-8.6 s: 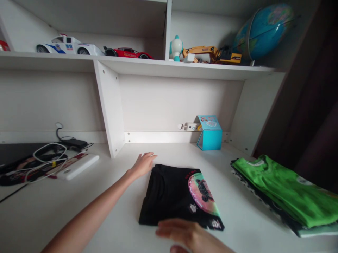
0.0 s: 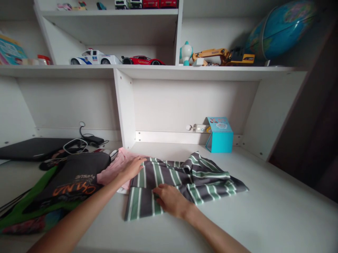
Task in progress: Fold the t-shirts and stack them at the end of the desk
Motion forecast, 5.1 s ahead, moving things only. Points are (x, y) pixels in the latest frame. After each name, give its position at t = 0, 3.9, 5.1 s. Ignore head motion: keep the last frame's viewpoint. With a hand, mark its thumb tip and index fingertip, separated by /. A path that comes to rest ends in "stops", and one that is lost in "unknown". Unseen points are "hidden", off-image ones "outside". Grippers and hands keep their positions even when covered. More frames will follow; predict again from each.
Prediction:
left hand: (142, 166)/(147, 160) (172, 163)/(169, 156) (145, 151)/(145, 148)
right hand: (160, 199)/(154, 192) (199, 160)/(202, 154) (198, 162)/(201, 156)

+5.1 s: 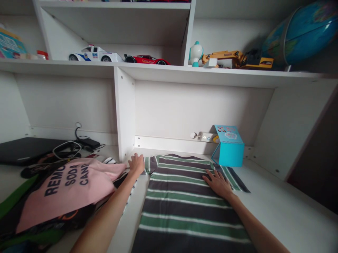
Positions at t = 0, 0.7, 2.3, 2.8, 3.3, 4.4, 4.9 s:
green and gray striped t-shirt: (187, 202) (189, 202) (203, 208) (211, 211) (214, 207) (206, 207) (205, 207)
left hand: (144, 161)/(144, 157) (175, 177)/(171, 167) (168, 140)/(165, 142) (186, 150)/(186, 152) (181, 165)/(180, 160) (182, 165)/(179, 159) unknown

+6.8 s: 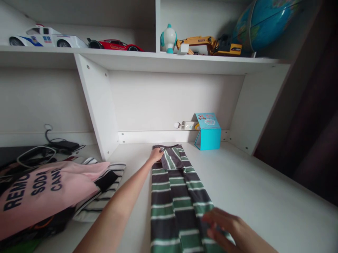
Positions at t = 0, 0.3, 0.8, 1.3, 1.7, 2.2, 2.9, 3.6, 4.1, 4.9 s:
green and gray striped t-shirt: (178, 197) (176, 194) (178, 194) (178, 194) (178, 194) (179, 190) (180, 185) (180, 184) (178, 161) (181, 198)
left hand: (163, 152)/(162, 154) (162, 153)/(160, 151) (185, 157)/(179, 149) (182, 157)/(179, 151) (177, 167)/(174, 159) unknown
right hand: (207, 228)/(199, 224) (196, 223)/(192, 197) (197, 231)/(193, 198) stops

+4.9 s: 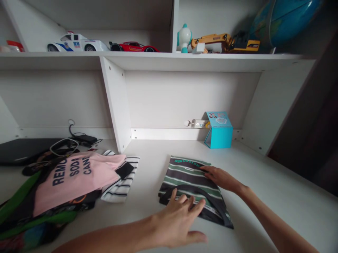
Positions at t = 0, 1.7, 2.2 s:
green and gray striped t-shirt: (193, 188) hidden (273, 188)
left hand: (209, 242)/(206, 201) (169, 187)/(174, 187) (125, 166)/(125, 169)

